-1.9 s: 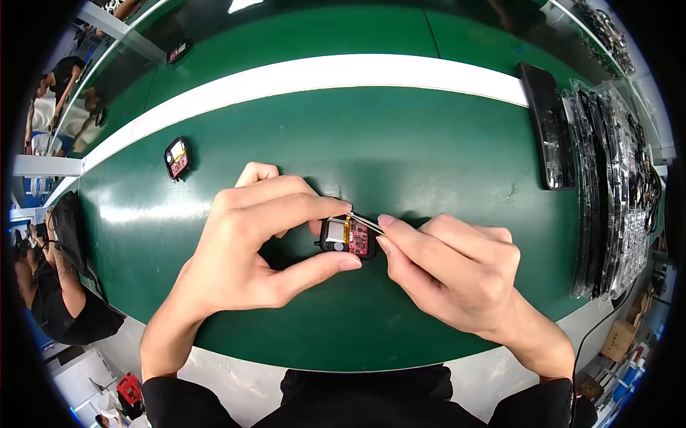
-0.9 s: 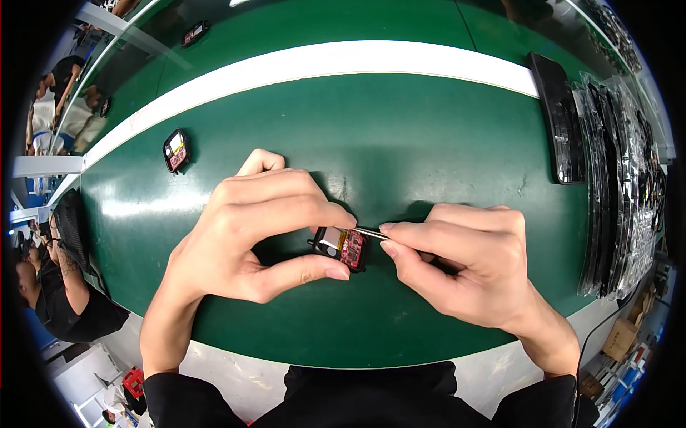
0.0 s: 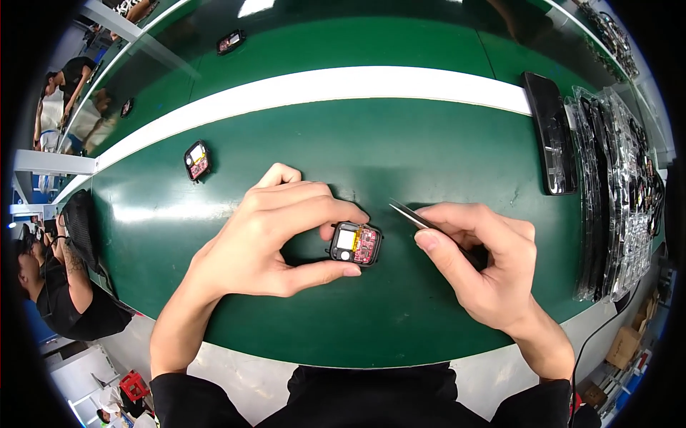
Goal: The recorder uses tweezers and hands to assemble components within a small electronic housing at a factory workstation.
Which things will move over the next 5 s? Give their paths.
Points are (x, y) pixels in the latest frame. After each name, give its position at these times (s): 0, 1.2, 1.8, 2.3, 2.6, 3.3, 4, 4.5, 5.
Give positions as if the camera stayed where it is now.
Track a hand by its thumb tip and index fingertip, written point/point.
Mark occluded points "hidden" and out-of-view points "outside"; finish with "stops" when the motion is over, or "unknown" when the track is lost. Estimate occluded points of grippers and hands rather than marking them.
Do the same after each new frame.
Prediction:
metal tweezers: (420, 221) (646, 244) (599, 246) (423, 226) (412, 244) (398, 251) (381, 246) (396, 256) (399, 260)
black watch housing with red circuit board: (355, 244) (642, 234) hidden hidden hidden hidden hidden hidden hidden
black watch housing with red circuit board: (230, 42) (260, 41) (339, 231) (334, 261) (307, 254) (328, 253) (327, 250) (326, 258) (330, 263)
left hand: (347, 274)/(355, 224) (255, 49)/(258, 33) (345, 226)/(346, 198) (344, 268)/(350, 217) (332, 274)/(341, 221) (338, 287)/(341, 223) (340, 282)/(338, 221) (328, 293)/(336, 232) (329, 293)/(335, 239)
right hand: (417, 232)/(421, 215) (639, 234)/(645, 242) (595, 252)/(592, 227) (408, 230)/(402, 213) (404, 249)/(401, 234) (392, 251)/(389, 245) (389, 251)/(380, 238) (391, 258)/(385, 249) (391, 260)/(386, 251)

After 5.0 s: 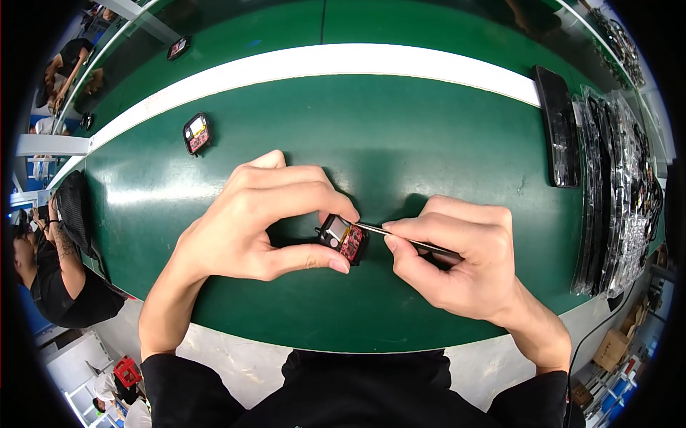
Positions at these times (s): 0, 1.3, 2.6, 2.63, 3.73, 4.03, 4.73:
metal tweezers: (407, 241) (403, 241) (395, 244) (397, 245) (386, 225) (401, 245) (644, 242)
black watch housing with red circuit board: (343, 239) (340, 240) (338, 241) (338, 241) (358, 230) (386, 252) (639, 238)
black watch housing with red circuit board: (179, 47) (179, 47) (179, 47) (179, 47) (179, 47) (179, 47) (308, 28)
left hand: (332, 274)/(341, 217) (334, 275)/(339, 222) (334, 277)/(337, 221) (334, 277)/(337, 221) (346, 261)/(365, 193) (294, 149)/(301, 100) (298, 47)/(305, 18)
right hand: (399, 240)/(394, 230) (397, 246)/(395, 235) (396, 246)/(390, 233) (397, 248)/(391, 233) (367, 257)/(375, 211) (387, 271)/(409, 232) (637, 234)/(644, 237)

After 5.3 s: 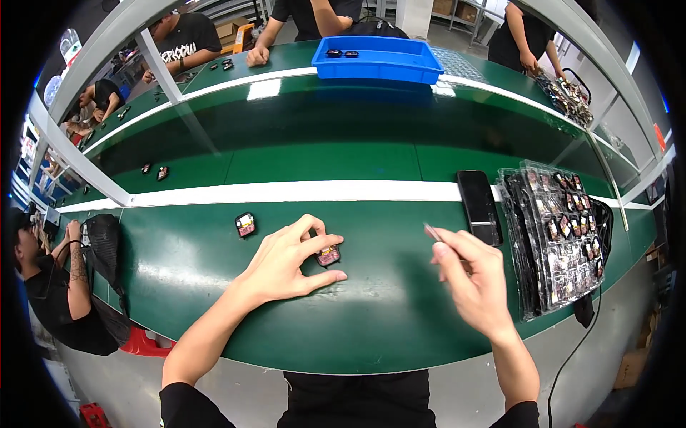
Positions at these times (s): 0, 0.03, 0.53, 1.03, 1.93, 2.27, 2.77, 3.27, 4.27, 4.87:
metal tweezers: (443, 242) (421, 241) (377, 258) (366, 268) (358, 267) (363, 266) (364, 269) (363, 272) (356, 274) (570, 263)
black watch housing with red circuit board: (327, 254) (327, 255) (327, 253) (332, 260) (331, 257) (326, 260) (326, 263) (327, 264) (335, 280) (566, 258)
left hand: (341, 276)/(338, 244) (338, 279)/(336, 243) (325, 273)/(330, 241) (330, 281)/(336, 254) (330, 281)/(333, 252) (325, 284)/(329, 256) (320, 285)/(330, 258) (327, 285)/(331, 264) (315, 288)/(332, 253) (249, 233)/(248, 211)
right hand: (440, 247)/(432, 232) (421, 248)/(413, 235) (366, 260)/(361, 251) (357, 268)/(354, 262) (356, 271)/(353, 258) (357, 266)/(353, 259) (356, 270)/(352, 264) (354, 272)/(350, 265) (342, 294)/(348, 265) (549, 263)/(568, 254)

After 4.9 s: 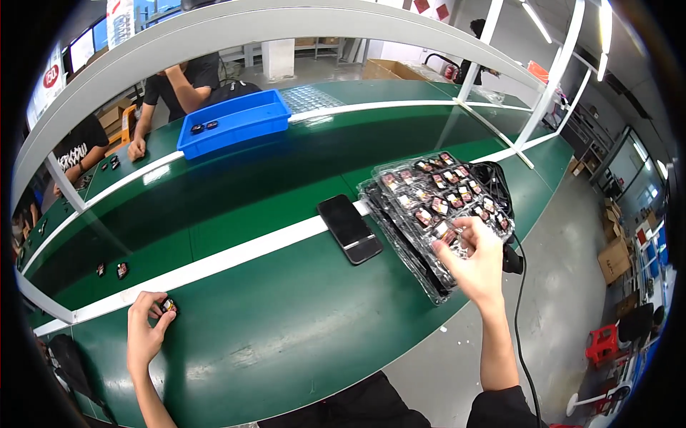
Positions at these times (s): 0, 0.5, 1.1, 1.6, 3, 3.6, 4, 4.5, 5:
metal tweezers: (461, 235) (505, 230) (261, 302) (265, 317) (254, 320) (260, 322) stops
black watch housing with red circuit board: (168, 307) (196, 318) (223, 314) (235, 325) (232, 328) (234, 332) stops
left hand: (172, 318)/(164, 299) (203, 337)/(194, 309) (233, 330)/(216, 306) (241, 340)/(234, 313) (236, 344)/(230, 317) (236, 348)/(233, 321) (237, 346)/(234, 326) stops
right hand: (437, 246)/(456, 229) (492, 226)/(501, 222) (258, 307)/(252, 300) (261, 320)/(259, 319) (255, 324)/(247, 316) (257, 325)/(249, 320) (257, 328)/(250, 322) stops

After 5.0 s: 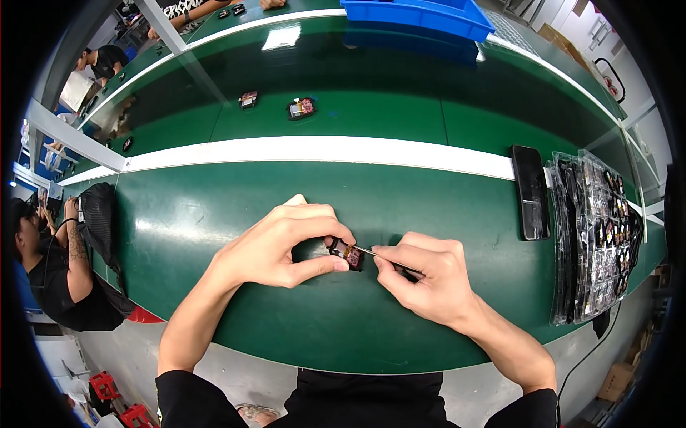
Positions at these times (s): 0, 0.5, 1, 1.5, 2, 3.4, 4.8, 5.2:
metal tweezers: (386, 260) (397, 241) (374, 250) (594, 253) (607, 266) (404, 240) (403, 245) (402, 247)
black watch housing with red circuit board: (345, 254) (350, 249) (360, 259) (582, 244) hidden hidden hidden hidden
black watch housing with red circuit board: (301, 108) (301, 108) (301, 108) (301, 108) (362, 182) (364, 236) (360, 239) (360, 242)
left hand: (341, 271)/(350, 245) (345, 272)/(355, 236) (333, 273)/(359, 234) (332, 134)/(326, 92) (354, 197)/(364, 157) (356, 257)/(370, 219) (350, 258)/(366, 226) (355, 259)/(364, 233)
right hand: (381, 264)/(375, 252) (391, 249)/(389, 235) (357, 278)/(368, 241) (570, 256)/(596, 240) (600, 259)/(604, 247) (396, 241)/(394, 235) (395, 245)/(389, 235) (393, 248)/(387, 237)

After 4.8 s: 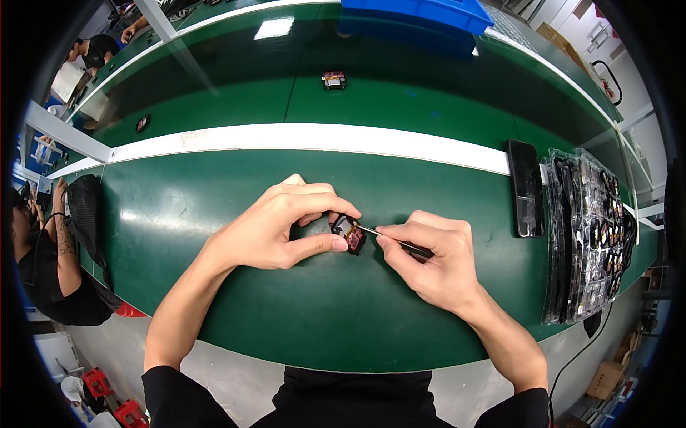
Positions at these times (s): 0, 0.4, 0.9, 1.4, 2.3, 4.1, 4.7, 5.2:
metal tweezers: (393, 240) (393, 243) (393, 243) (393, 244) (380, 229) (517, 289) (606, 283) (439, 242)
black watch housing with red circuit board: (348, 233) (348, 236) (346, 236) (346, 237) (355, 234) (510, 275) hidden hidden
black watch housing with red circuit board: (334, 80) (334, 80) (334, 80) (334, 80) (334, 80) (338, 182) (351, 218) (347, 217)
left hand: (338, 253)/(355, 220) (344, 253)/(352, 227) (340, 254)/(351, 228) (339, 255)/(350, 230) (344, 261)/(362, 215) (315, 185)/(334, 167) (337, 219)/(356, 189) (340, 230)/(342, 185)
right hand: (385, 240)/(379, 229) (384, 243)/(377, 232) (383, 244)/(377, 233) (383, 245)/(377, 234) (363, 257)/(371, 213) (499, 279)/(524, 275) (602, 274)/(607, 287) (430, 245)/(427, 233)

